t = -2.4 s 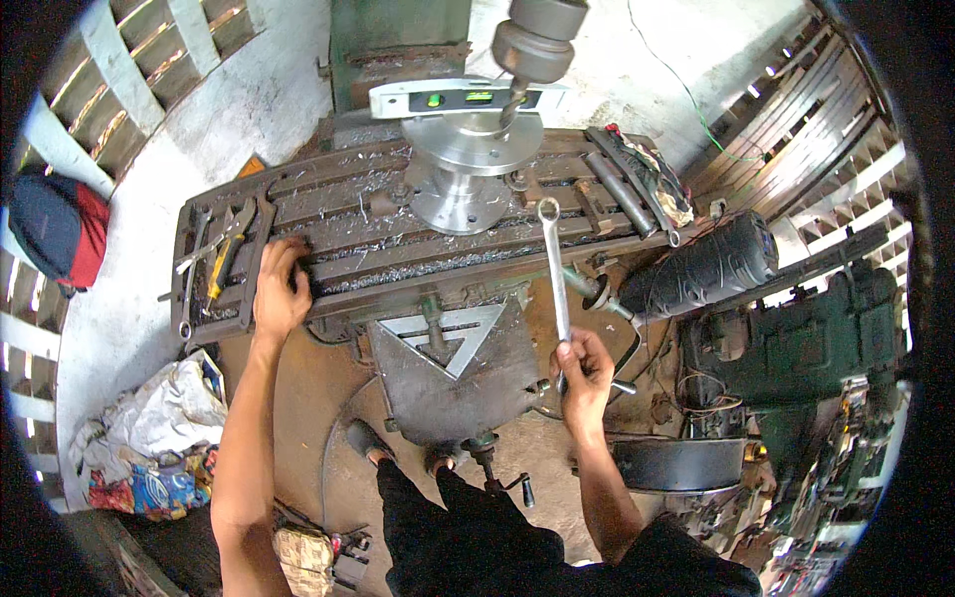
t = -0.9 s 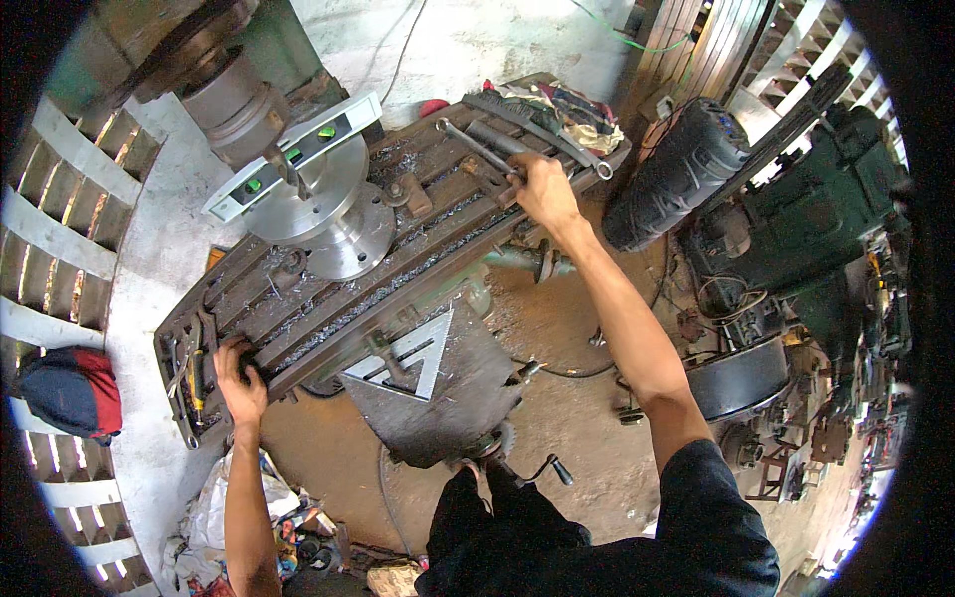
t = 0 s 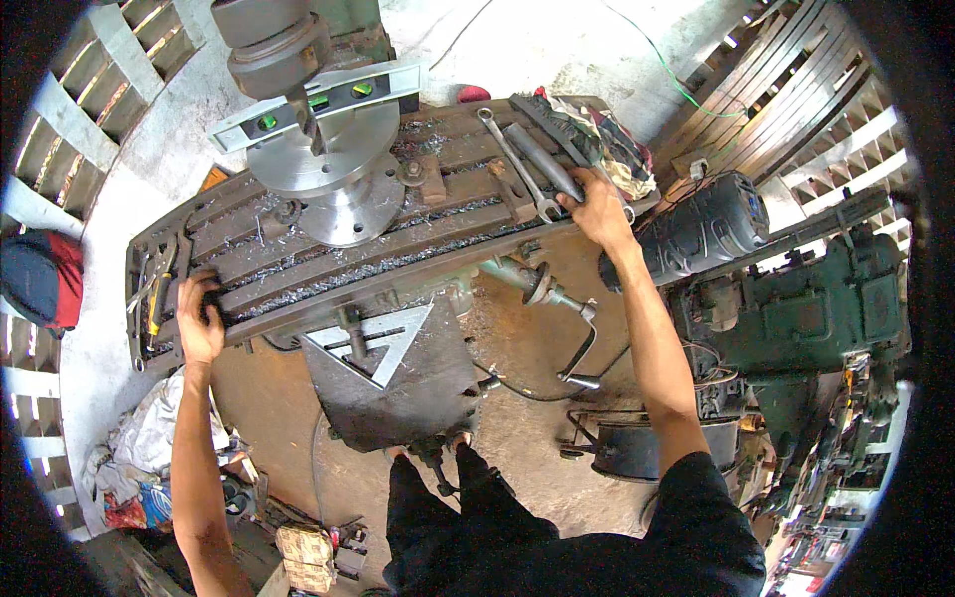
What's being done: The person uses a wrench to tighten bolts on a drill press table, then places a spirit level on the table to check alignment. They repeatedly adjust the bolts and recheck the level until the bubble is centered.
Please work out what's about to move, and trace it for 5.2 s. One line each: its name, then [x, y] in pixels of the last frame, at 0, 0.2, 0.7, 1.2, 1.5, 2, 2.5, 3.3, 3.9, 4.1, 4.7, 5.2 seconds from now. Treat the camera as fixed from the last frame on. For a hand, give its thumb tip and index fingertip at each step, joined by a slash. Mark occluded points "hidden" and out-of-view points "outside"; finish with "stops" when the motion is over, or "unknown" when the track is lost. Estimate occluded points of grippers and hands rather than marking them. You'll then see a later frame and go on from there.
silver spirit level with green vials: [315, 104] [315, 104] [315, 104] [315, 104] [315, 104] [315, 104] [315, 104] [312, 106] [334, 91] [320, 96] [363, 50] [531, 338]
right hand: [561, 196]/[573, 175] [559, 193]/[570, 171] [458, 190]/[462, 172] [426, 174]/[421, 163] [425, 175]/[422, 163] [439, 191]/[438, 165] [429, 205]/[445, 202] [380, 100]/[372, 50] [395, 76]/[363, 62] [381, 79]/[355, 64] [423, 63]/[425, 47] [536, 383]/[536, 356]

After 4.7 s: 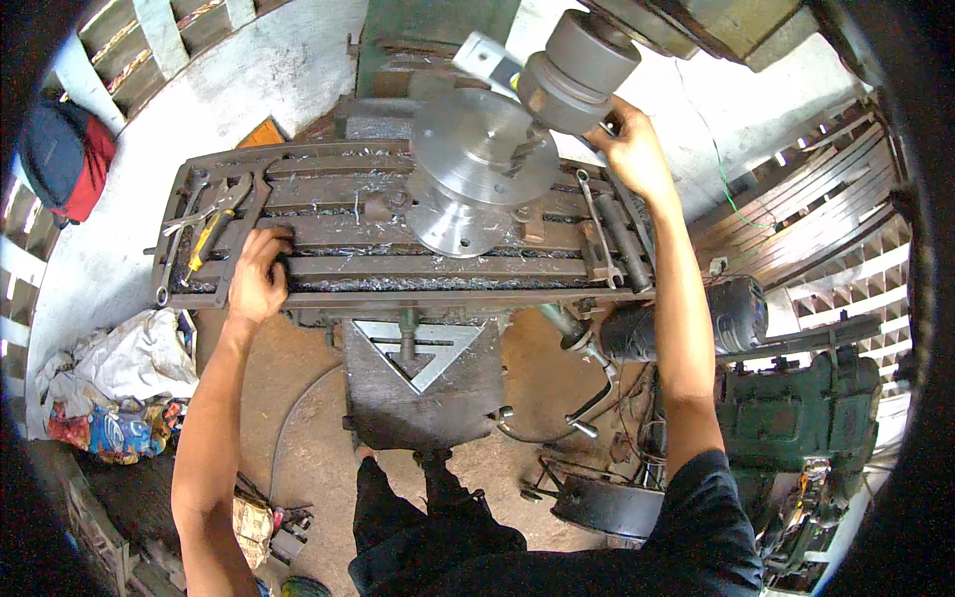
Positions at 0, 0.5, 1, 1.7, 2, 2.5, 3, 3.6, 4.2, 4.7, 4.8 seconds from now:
silver spirit level with green vials: [537, 90] [570, 379] [532, 501] [397, 584] [647, 491] [529, 104] [478, 115] stops
left hand: [273, 267]/[281, 252] [270, 261]/[278, 242] [259, 234]/[269, 216] [262, 235]/[272, 220] [272, 255]/[284, 239] [273, 262]/[283, 246] [270, 268]/[280, 253] [269, 267]/[279, 254] stops
right hand: [580, 125]/[581, 109] [565, 419]/[567, 395] [520, 510]/[526, 504] [418, 596]/[421, 591] [634, 518]/[647, 510] [577, 131]/[577, 106] [517, 124]/[527, 109] [609, 132]/[617, 99] [639, 177]/[651, 148] [573, 135]/[576, 98] [577, 135]/[578, 101]

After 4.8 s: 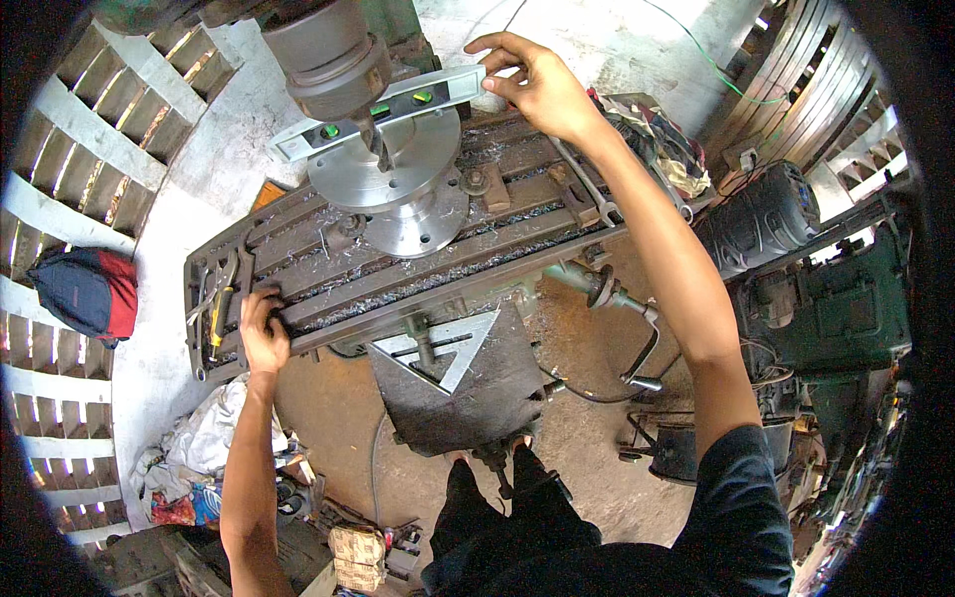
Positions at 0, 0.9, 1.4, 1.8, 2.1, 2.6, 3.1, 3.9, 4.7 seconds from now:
right hand: [487, 84]/[469, 51] [493, 87]/[476, 70] [502, 95]/[489, 70] [506, 98]/[497, 75] [513, 100]/[503, 77] [586, 168]/[583, 147] [635, 199]/[634, 183] [501, 396]/[499, 384] [363, 262]/[376, 232]

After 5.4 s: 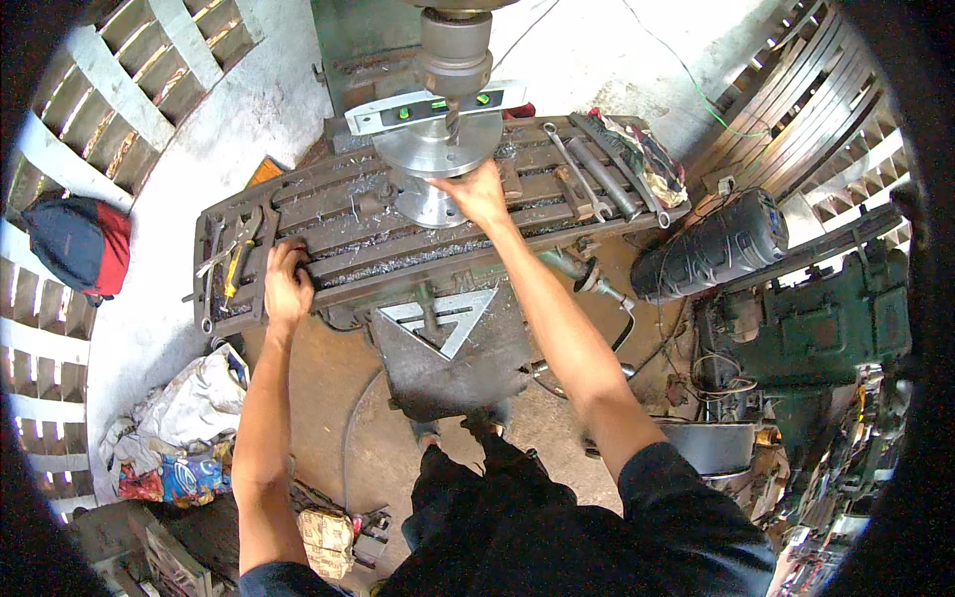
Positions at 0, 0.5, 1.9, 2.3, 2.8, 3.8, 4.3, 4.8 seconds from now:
large steel combination wrench: [631, 170] [631, 170] [631, 170] [631, 170] [629, 168] [530, 252] [543, 234] [550, 230]
right hand: [427, 179]/[449, 148] [415, 160]/[432, 137] [493, 175]/[491, 162] [618, 208]/[614, 193] [654, 212]/[654, 185] [536, 293]/[533, 269] [561, 268]/[550, 249] [564, 263]/[549, 245]

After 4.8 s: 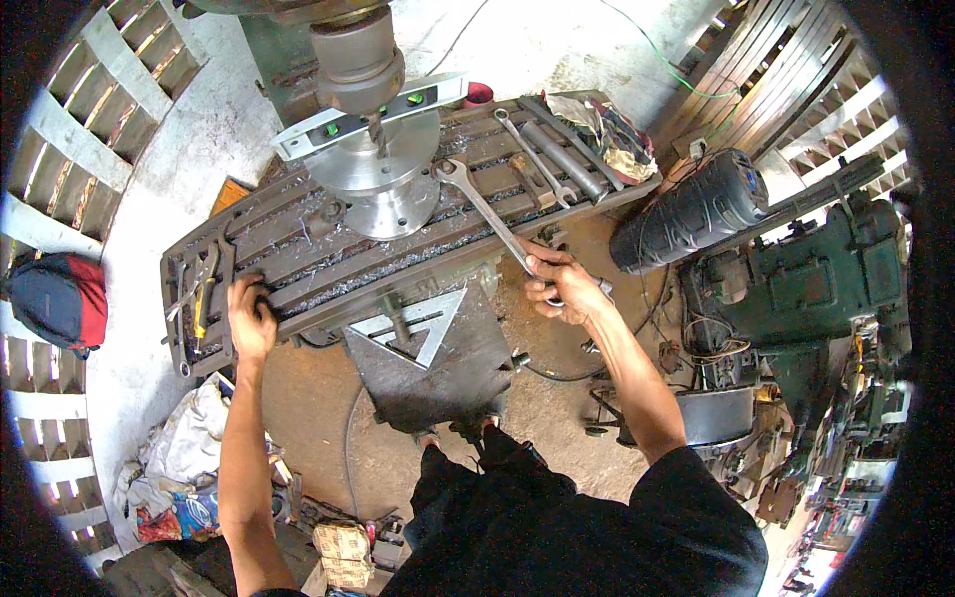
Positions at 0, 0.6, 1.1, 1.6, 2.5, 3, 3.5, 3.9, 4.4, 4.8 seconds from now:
large steel combination wrench: [504, 231] [513, 221] [516, 214] [513, 211] [523, 183] [523, 184] [522, 206] [515, 209] [495, 229] [496, 229]
right hand: [529, 258]/[512, 240] [542, 247]/[524, 234] [548, 237]/[528, 225] [539, 244]/[528, 215] [560, 206]/[540, 188] [561, 208]/[542, 188] [542, 230]/[527, 210] [536, 240]/[524, 221] [505, 270]/[499, 244] [503, 273]/[495, 243]

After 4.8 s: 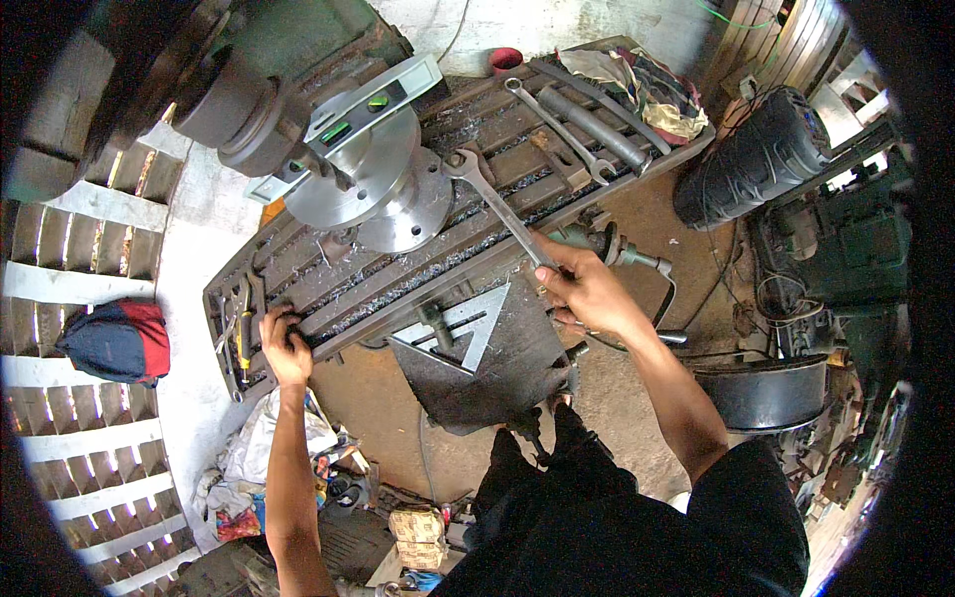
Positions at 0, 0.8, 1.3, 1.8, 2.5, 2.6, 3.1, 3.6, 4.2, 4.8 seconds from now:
large steel combination wrench: [518, 228] [537, 215] [541, 219] [561, 203] [575, 192] [575, 198] [581, 209] [564, 231] [568, 242] [558, 242]
right hand: [536, 274]/[526, 238] [558, 256]/[547, 223] [571, 261]/[560, 231] [582, 254]/[576, 222] [600, 247]/[597, 218] [601, 253]/[599, 224] [604, 260]/[603, 229] [589, 287]/[588, 254] [590, 298]/[590, 267] [580, 302]/[578, 264]

